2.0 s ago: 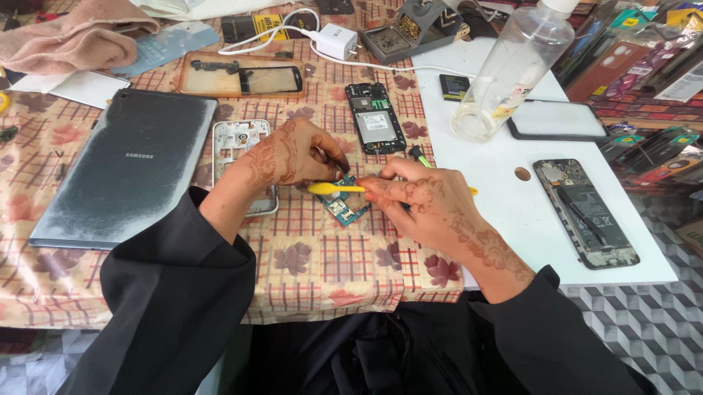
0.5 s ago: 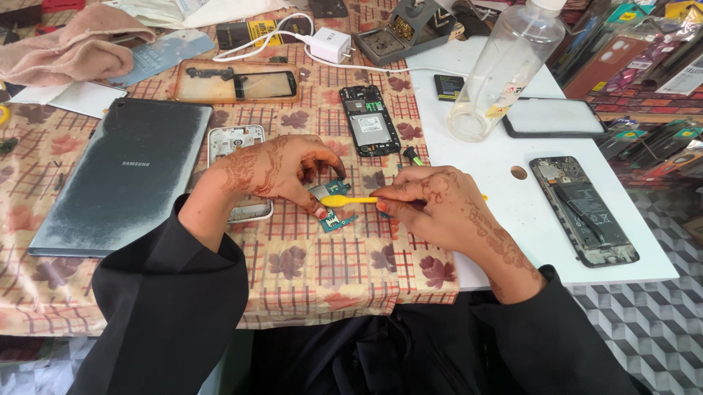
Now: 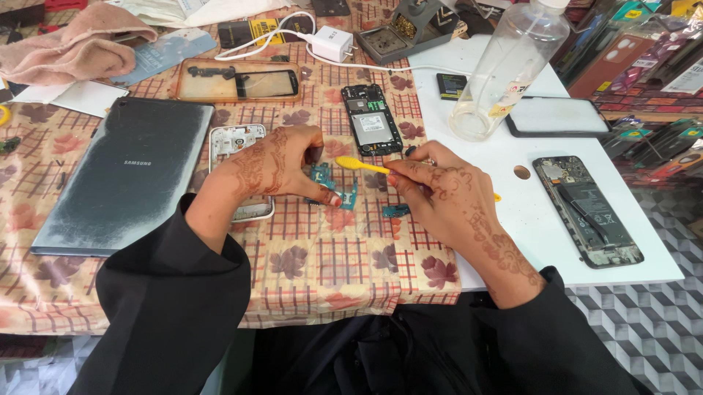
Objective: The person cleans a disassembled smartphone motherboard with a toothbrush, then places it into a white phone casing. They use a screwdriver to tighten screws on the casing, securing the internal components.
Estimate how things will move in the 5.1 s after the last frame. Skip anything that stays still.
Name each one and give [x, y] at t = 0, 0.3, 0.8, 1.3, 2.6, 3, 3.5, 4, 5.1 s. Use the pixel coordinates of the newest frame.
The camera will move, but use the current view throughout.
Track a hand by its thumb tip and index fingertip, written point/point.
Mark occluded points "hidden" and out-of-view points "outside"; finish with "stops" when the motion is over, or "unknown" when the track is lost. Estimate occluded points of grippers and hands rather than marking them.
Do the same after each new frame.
yellow toothbrush: [398, 173] [392, 186] [386, 198] [389, 190] [408, 197] [396, 204] [383, 191] [416, 188] [429, 155]
blue-green phone motherboard: [333, 188] [334, 192] [333, 192] [326, 192] [331, 201] [331, 200] [334, 203] [333, 200] [336, 187]
left hand: [330, 208]/[309, 161] [322, 218]/[329, 163] [322, 217]/[319, 169] [314, 217]/[317, 170] [315, 227]/[323, 177] [315, 227]/[328, 172] [314, 226]/[328, 170] [317, 225]/[330, 170] [331, 226]/[349, 190]
right hand: [394, 178]/[389, 161] [392, 194]/[371, 172] [390, 209]/[372, 190] [396, 201]/[372, 189] [413, 208]/[394, 192] [403, 216]/[384, 199] [394, 205]/[366, 185] [417, 197]/[403, 183] [425, 163]/[421, 144]

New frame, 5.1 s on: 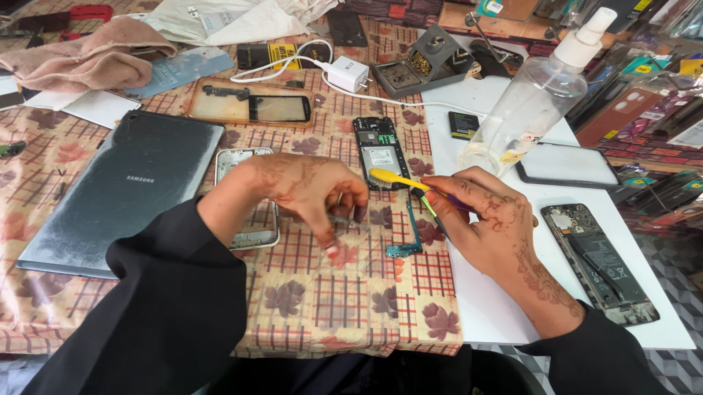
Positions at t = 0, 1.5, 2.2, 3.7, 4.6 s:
yellow toothbrush: [435, 191] [404, 229] [397, 230] [422, 222] [424, 219]
blue-green phone motherboard: [338, 214] [337, 241] [340, 237] stops
left hand: [330, 254]/[351, 218] [334, 252]/[321, 218] stops
right hand: [431, 198]/[428, 179] [399, 242]/[389, 221] [397, 243]/[383, 222] [418, 231]/[408, 214] [424, 230]/[414, 212]

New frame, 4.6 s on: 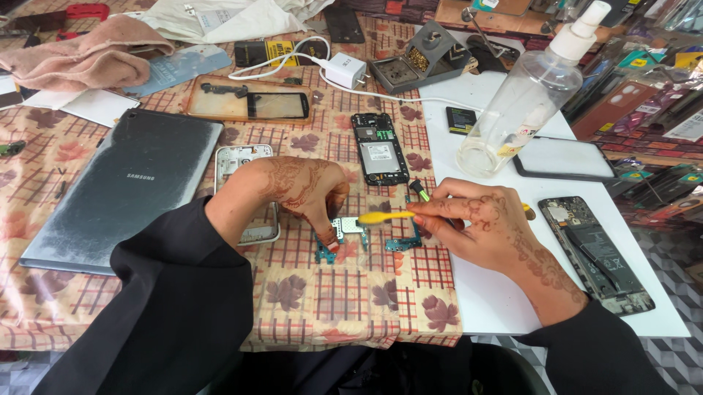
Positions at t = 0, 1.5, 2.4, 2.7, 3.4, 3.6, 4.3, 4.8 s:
yellow toothbrush: [423, 214] [391, 235] [358, 229] [353, 242] [397, 216] [384, 226] [378, 219] [375, 216]
blue-green phone motherboard: [343, 234] [335, 236] [333, 238] [330, 235] stops
left hand: [328, 252]/[317, 218] [311, 245]/[326, 215] [325, 225]/[332, 217] [323, 227]/[329, 219] [321, 221]/[330, 216] [301, 249]/[296, 216] [296, 257]/[303, 215] [294, 258]/[296, 219]
right hand: [423, 225]/[413, 208] [395, 250]/[377, 228] [375, 246]/[352, 223] [370, 254]/[349, 241] [407, 229]/[386, 210] [396, 237]/[368, 223] [390, 234]/[365, 213] [384, 227]/[361, 211]

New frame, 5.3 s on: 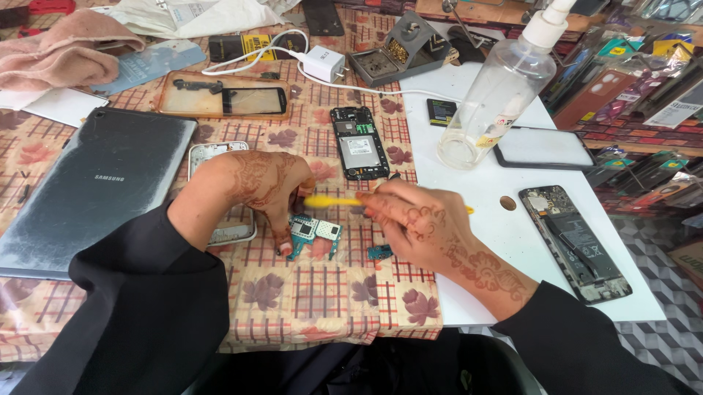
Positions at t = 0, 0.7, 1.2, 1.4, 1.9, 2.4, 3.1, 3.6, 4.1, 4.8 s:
yellow toothbrush: [371, 203] [438, 162] [440, 163] [439, 163] [437, 166] [433, 166] [405, 177] [392, 189] [382, 227] [416, 175]
blue-green phone motherboard: [312, 233] [314, 235] [314, 235] [315, 235] [315, 236] [313, 236] [316, 237] [308, 225] [295, 135] [315, 138]
black opened phone chassis: [359, 143] [359, 143] [359, 143] [359, 143] [359, 143] [359, 143] [359, 143] [358, 143] [342, 188] [356, 218]
left hand: [282, 255]/[293, 210] [303, 237]/[285, 216] [302, 238]/[285, 218] [302, 239]/[285, 217] [303, 239]/[287, 217] [300, 240]/[281, 210] [306, 242]/[316, 202] [303, 242]/[299, 204] [307, 122]/[312, 123] [309, 152]/[318, 121]
right hand: [382, 212]/[361, 198] [433, 190]/[420, 146] [416, 180]/[425, 146] [414, 178]/[425, 149] [413, 182]/[422, 151] [408, 183]/[420, 147] [402, 182]/[397, 169] [386, 200]/[374, 161] [384, 226]/[352, 206] [406, 181]/[423, 167]

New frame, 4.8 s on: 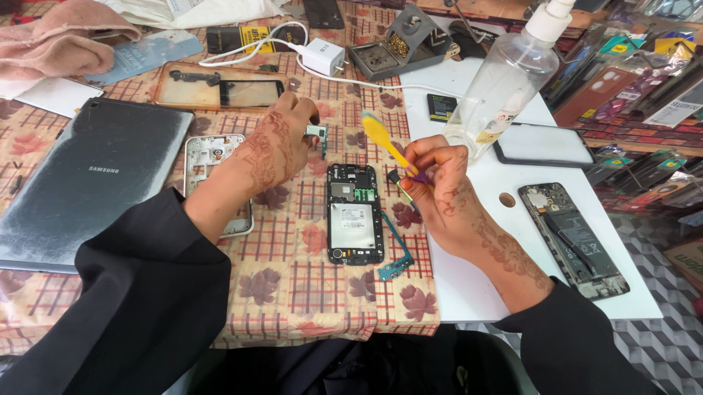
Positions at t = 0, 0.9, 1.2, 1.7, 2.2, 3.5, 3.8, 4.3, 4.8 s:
yellow toothbrush: [415, 171] [429, 184] [410, 193] [397, 194] [391, 194] [425, 163] [410, 156] [373, 186] [379, 164]
blue-green phone motherboard: [314, 133] [288, 135] [288, 135] [288, 135] [288, 135] [288, 135] [288, 135] [288, 135] hidden
black opened phone chassis: [355, 214] [356, 215] [354, 215] [354, 215] [351, 216] [341, 214] stops
green and black screwdriver: [404, 191] [404, 191] [404, 191] [404, 191] [404, 191] [404, 191] [464, 230] [508, 203] [508, 203]
left hand: [308, 146]/[317, 115] [329, 228]/[340, 158] [332, 233]/[342, 163] [333, 225]/[338, 160] [328, 227]/[327, 158] [321, 223]/[319, 161] [311, 222]/[312, 151] [313, 228]/[319, 148] [318, 230]/[321, 154]
right hand: [405, 177]/[422, 163] [429, 186]/[427, 180] [408, 193]/[404, 192] [409, 197]/[398, 191] [398, 207]/[384, 190] [420, 185]/[439, 150] [416, 170]/[411, 150] [396, 201]/[368, 182] [403, 181]/[375, 160]

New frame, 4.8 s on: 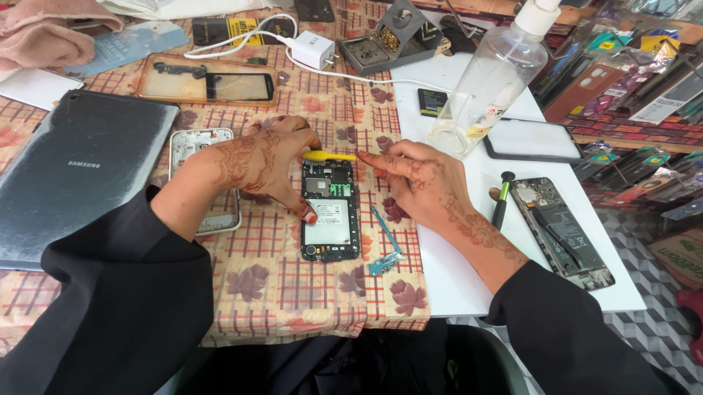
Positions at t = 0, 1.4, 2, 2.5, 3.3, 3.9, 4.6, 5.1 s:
yellow toothbrush: [370, 159] [401, 149] [404, 151] [384, 160] [411, 153] [383, 166] [377, 182] [392, 185]
left hand: [308, 226]/[312, 149] [328, 219]/[340, 138] [325, 212]/[319, 160] [328, 202]/[308, 150] [326, 202]/[305, 145] [330, 202]/[305, 151] [315, 213]/[304, 148] [314, 214]/[305, 147]
right hand: [395, 176]/[366, 156] [403, 157]/[395, 140] [407, 161]/[399, 143] [390, 171]/[384, 157] [423, 158]/[409, 147] [405, 175]/[383, 159] [398, 194]/[378, 179] [403, 194]/[393, 182]

